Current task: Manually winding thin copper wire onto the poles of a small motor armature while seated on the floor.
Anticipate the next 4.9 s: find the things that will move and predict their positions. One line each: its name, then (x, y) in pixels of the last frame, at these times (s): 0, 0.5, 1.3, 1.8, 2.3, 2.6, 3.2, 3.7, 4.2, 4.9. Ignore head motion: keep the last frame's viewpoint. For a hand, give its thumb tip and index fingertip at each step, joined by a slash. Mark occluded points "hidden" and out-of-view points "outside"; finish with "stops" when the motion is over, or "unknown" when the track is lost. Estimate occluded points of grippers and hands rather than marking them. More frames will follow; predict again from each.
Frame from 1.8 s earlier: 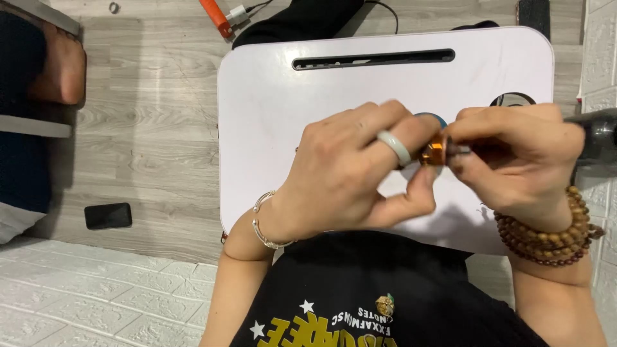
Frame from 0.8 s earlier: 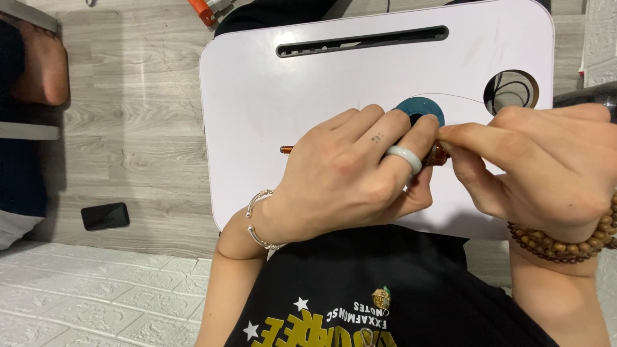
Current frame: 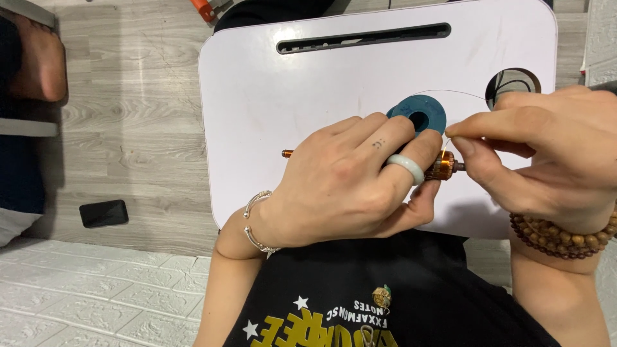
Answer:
small motor armature with copper commutator: (415, 164) (399, 126) (411, 135) (410, 156) (411, 141) (409, 140) (410, 141) (410, 146) (416, 153) (417, 167)
thin copper wire strand: (446, 139) (448, 110) (437, 124) (441, 129) (439, 114) (442, 109) (451, 106) (451, 110) (453, 116) (460, 132)
left hand: (432, 167)/(431, 133) (414, 144)/(441, 88) (419, 138)/(420, 109) (426, 165)/(416, 139) (428, 153)/(426, 115) (424, 150)/(427, 113) (426, 153)/(438, 112) (424, 163)/(437, 134) (429, 173)/(441, 131) (426, 186)/(444, 145)
right hand: (455, 142)/(458, 127) (447, 118)/(452, 104) (446, 110)/(446, 121) (450, 127)/(452, 119) (450, 120)/(453, 103) (457, 113)/(458, 100) (463, 112)/(468, 97) (466, 116)/(469, 100) (468, 128)/(471, 110) (472, 139)/(476, 120)

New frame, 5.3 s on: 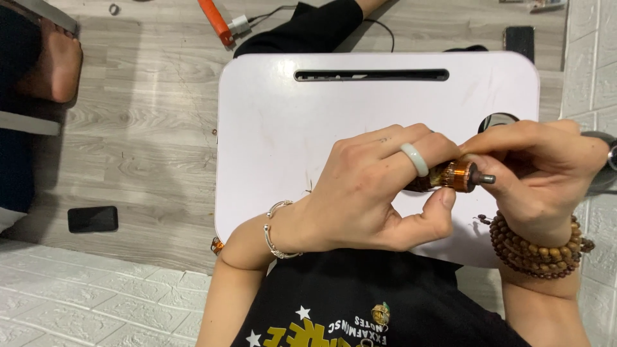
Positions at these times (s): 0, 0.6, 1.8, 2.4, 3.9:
small motor armature with copper commutator: (434, 175) (432, 188) (406, 154) (403, 155) (394, 145)
thin copper wire strand: (460, 154) (469, 162) (448, 140) (445, 146) (429, 140)
left hand: (444, 195)/(456, 162) (444, 206)/(444, 178) (425, 169)/(438, 137) (414, 172)/(447, 134) (408, 153)/(441, 124)
right hand: (470, 165)/(471, 147) (478, 157)/(480, 148) (453, 144)/(454, 137) (450, 151)/(451, 141) (437, 154)/(438, 144)

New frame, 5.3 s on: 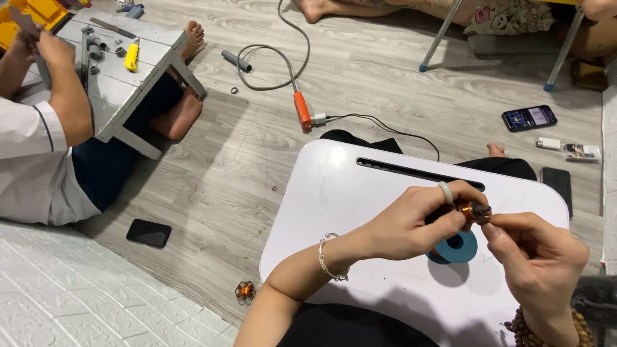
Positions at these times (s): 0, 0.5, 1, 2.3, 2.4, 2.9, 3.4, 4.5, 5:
thin copper wire strand: (485, 223) (476, 218) (475, 214) (486, 221) (484, 223) (488, 223) (475, 216) (472, 225) (474, 226)
left hand: (459, 218)/(483, 209) (458, 218)/(479, 203) (459, 213)/(478, 201) (439, 181)/(454, 170) (432, 174)/(447, 163) (446, 196)/(467, 188) (464, 208)/(480, 195) (464, 214)/(468, 186) (462, 235)/(454, 218)
right hand: (487, 231)/(489, 222) (481, 228)/(482, 218) (484, 223)/(483, 214) (510, 185)/(509, 176) (506, 180)/(507, 171) (498, 211)/(496, 202) (484, 228)/(486, 218) (481, 237)/(482, 231) (486, 239)/(484, 229)

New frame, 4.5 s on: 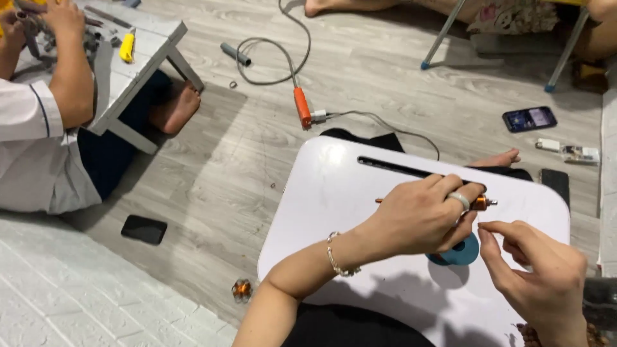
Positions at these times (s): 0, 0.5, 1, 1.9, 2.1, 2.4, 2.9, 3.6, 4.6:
small motor armature with copper commutator: (458, 203) (460, 222) (463, 233) (467, 234) (468, 217) (457, 205) (455, 205) (468, 209) (474, 242)
thin copper wire strand: (478, 223) (480, 224) (484, 226) (483, 226) (490, 212) (478, 222) (472, 230) (482, 229) (488, 237)
left hand: (472, 212)/(477, 184) (468, 233)/(460, 216) (478, 244)/(461, 230) (473, 245)/(484, 220) (477, 234)/(491, 202) (466, 220)/(478, 200) (461, 218)/(479, 203) (475, 220)/(487, 201) (479, 248)/(482, 228)
right hand: (487, 235)/(488, 229) (492, 237)/(490, 227) (491, 237)/(495, 230) (491, 227)/(489, 221) (501, 220)/(496, 214) (485, 228)/(489, 220) (479, 237)/(487, 229) (487, 236)/(496, 227) (494, 241)/(501, 234)

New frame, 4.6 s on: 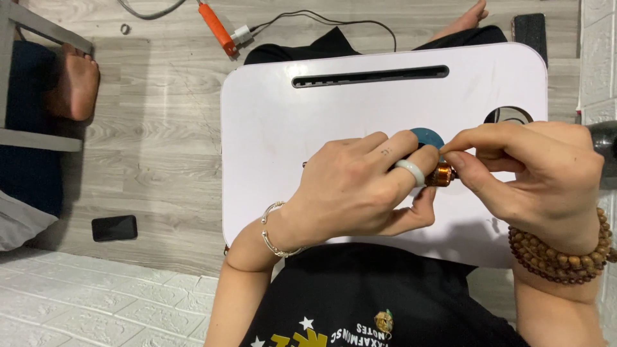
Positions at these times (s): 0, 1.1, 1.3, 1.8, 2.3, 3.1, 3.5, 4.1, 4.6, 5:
small motor armature with copper commutator: (420, 173) (414, 182) (412, 178) (408, 154) (396, 141) (399, 142) (392, 149) (391, 147) (400, 143) (395, 142)
thin copper wire strand: (442, 153) (439, 158) (440, 155) (453, 135) (433, 144) (439, 151) (436, 153) (434, 156) (435, 156) (432, 160)
left hand: (427, 178)/(426, 153) (421, 190)/(425, 162) (424, 185)/(425, 157) (425, 166)/(437, 135) (414, 154)/(428, 116) (415, 156)/(437, 123) (411, 166)/(436, 129) (407, 164)/(434, 127) (418, 158)/(427, 102) (407, 157)/(414, 129)
right hand: (450, 156)/(455, 146) (445, 159)/(445, 150) (446, 162)/(444, 153) (454, 146)/(454, 132) (443, 147)/(449, 142) (447, 155)/(454, 147) (445, 155)/(453, 147) (442, 161)/(449, 153) (443, 163)/(450, 153) (444, 170)/(447, 161)

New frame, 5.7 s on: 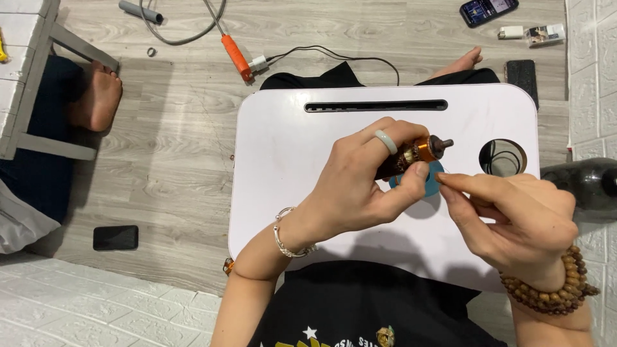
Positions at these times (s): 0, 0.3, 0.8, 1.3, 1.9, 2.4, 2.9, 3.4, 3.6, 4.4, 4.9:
small motor armature with copper commutator: (407, 156) (405, 160) (417, 155) (425, 167) (429, 185) (439, 188) (423, 177) (413, 156) (406, 147) (412, 169) (418, 164)
thin copper wire strand: (436, 175) (442, 174) (443, 168) (443, 176) (450, 170) (463, 157) (461, 150) (446, 158) (438, 157) hidden hidden
left hand: (422, 169)/(428, 138) (410, 167)/(433, 145) (431, 169)/(438, 134) (436, 179)/(440, 146) (435, 189)/(435, 177) (452, 197)/(467, 171) (439, 196)/(441, 160) (428, 169)/(431, 139) (428, 158)/(427, 126) (426, 173)/(429, 152) (426, 174)/(441, 148)
right hand: (445, 186)/(449, 177) (450, 182)/(458, 173) (446, 176)/(455, 168) (449, 165)/(449, 171) (456, 176)/(459, 169) (472, 168)/(468, 161) (461, 171)/(461, 150) (451, 170)/(448, 156) (446, 168)/(446, 164) (441, 182)/(440, 135) (437, 177)/(432, 152)

